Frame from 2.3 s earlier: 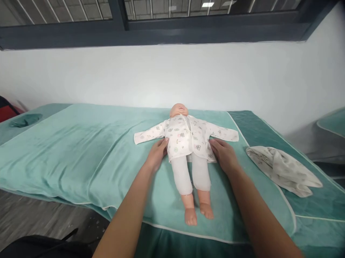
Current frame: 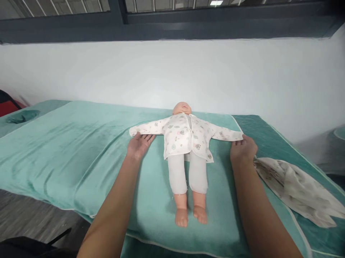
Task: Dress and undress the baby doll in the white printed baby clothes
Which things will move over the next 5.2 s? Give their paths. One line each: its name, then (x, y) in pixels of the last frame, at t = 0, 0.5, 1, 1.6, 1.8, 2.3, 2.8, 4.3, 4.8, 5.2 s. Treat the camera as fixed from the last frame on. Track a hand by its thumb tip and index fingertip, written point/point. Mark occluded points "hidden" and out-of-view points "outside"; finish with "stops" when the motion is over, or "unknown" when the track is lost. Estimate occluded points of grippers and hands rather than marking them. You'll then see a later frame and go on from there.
left hand: (140, 132)/(145, 126) (143, 140)/(133, 133) (167, 162)/(167, 159) (163, 161)/(165, 157) (164, 158)/(168, 153) (162, 161)/(165, 153) (165, 166)/(171, 160) unknown

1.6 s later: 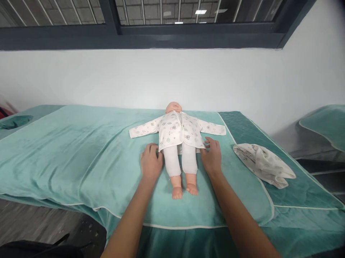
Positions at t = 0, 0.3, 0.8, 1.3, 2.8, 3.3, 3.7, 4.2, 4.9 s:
white printed baby pants: (264, 163) (264, 163) (264, 163) (259, 162) hidden hidden (183, 230) (172, 230) (190, 198)
right hand: (202, 146)/(204, 138) (198, 147)/(193, 137) (207, 155)/(205, 144) (263, 164)/(267, 161) unknown

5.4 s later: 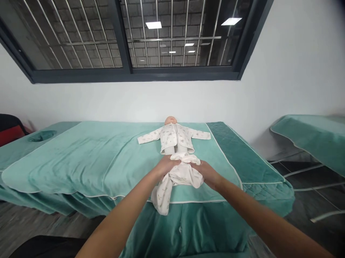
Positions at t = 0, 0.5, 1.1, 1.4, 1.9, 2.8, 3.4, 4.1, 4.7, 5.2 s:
white printed baby pants: (177, 176) (178, 182) (177, 169) (177, 160) (174, 157) (172, 156) (176, 155) (178, 155) (177, 155) (179, 160)
left hand: (183, 161)/(184, 160) (184, 168)/(185, 169) (185, 154)/(184, 154) (184, 146)/(181, 146) (174, 143)/(173, 146) (170, 139)/(168, 143) (173, 143)/(172, 143) (177, 149)/(176, 148) (174, 144)/(175, 147) (177, 149)/(179, 151)
right hand: (187, 164)/(184, 161) (187, 171)/(185, 167) (193, 156)/(193, 158) (192, 149)/(194, 151) (181, 150)/(180, 145) (175, 148)/(169, 145) (174, 143)/(170, 144) (174, 142)/(172, 143) (173, 146)/(170, 147) (174, 154)/(169, 153)

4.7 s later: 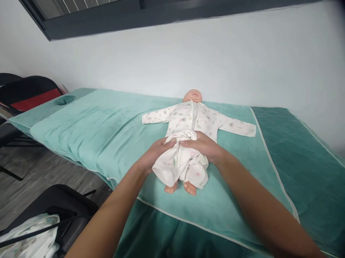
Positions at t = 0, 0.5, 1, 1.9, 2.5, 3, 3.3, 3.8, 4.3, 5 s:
white printed baby pants: (181, 161) (183, 170) (186, 187) (183, 179) (176, 166) (178, 158) (179, 155) (182, 160) stops
left hand: (179, 142)/(182, 145) (180, 154)/(186, 156) (176, 195)/(173, 195) (167, 174)/(168, 177) (161, 142)/(161, 148) (167, 123)/(161, 135) (165, 120)/(161, 133) (171, 135)/(168, 134) (178, 125)/(179, 128) (144, 125)/(143, 129)
right hand: (178, 144)/(174, 141) (176, 158)/(170, 152) (180, 173)/(185, 168) (175, 166)/(173, 165) (178, 165)/(173, 157) (179, 150)/(178, 152) (179, 145)/(175, 145) (196, 131)/(204, 131) (196, 129)/(197, 134) (225, 127)/(228, 130)

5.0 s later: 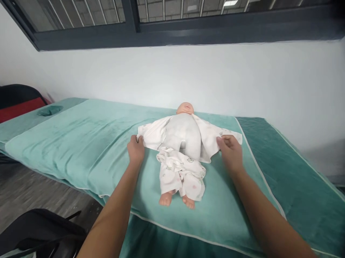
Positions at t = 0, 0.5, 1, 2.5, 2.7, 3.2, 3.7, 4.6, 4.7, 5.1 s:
white printed baby pants: (181, 173) (181, 173) (181, 171) (183, 173) (185, 173) (183, 164) stops
left hand: (141, 137)/(141, 141) (140, 142)/(139, 140) (161, 148)/(162, 147) (180, 158)/(181, 154) (188, 162)/(185, 159) (171, 137)/(163, 140) (169, 138)/(166, 141) (165, 141)/(163, 137) (163, 138)/(161, 137) (167, 139)/(168, 132)
right hand: (218, 138)/(220, 140) (241, 158)/(242, 155) (198, 158)/(201, 162) (199, 152)/(204, 157) (198, 152)/(203, 156) (209, 145)/(210, 152) (207, 146)/(209, 147) (199, 152)/(202, 149) (203, 149)/(205, 146) (198, 145)/(199, 147)

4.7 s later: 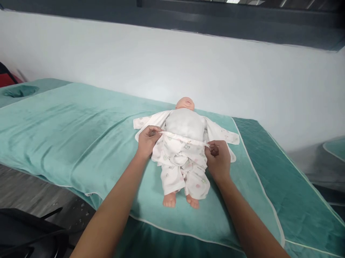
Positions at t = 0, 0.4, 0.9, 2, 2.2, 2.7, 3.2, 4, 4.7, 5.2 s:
left hand: (163, 134)/(161, 132) (166, 135)/(167, 128) (171, 133)/(171, 132) (172, 140)/(175, 129) (173, 141)/(175, 130) (173, 138)/(175, 131) (172, 138)/(173, 132) (176, 137)/(172, 137) (171, 118)/(168, 121) (172, 124)/(169, 128)
right hand: (205, 147)/(207, 145) (199, 144)/(200, 146) (192, 147)/(191, 139) (197, 142)/(195, 136) (197, 141)/(195, 137) (197, 143)/(195, 139) (200, 143)/(199, 142) (196, 144)/(201, 143) (199, 119)/(202, 123) (203, 133)/(202, 132)

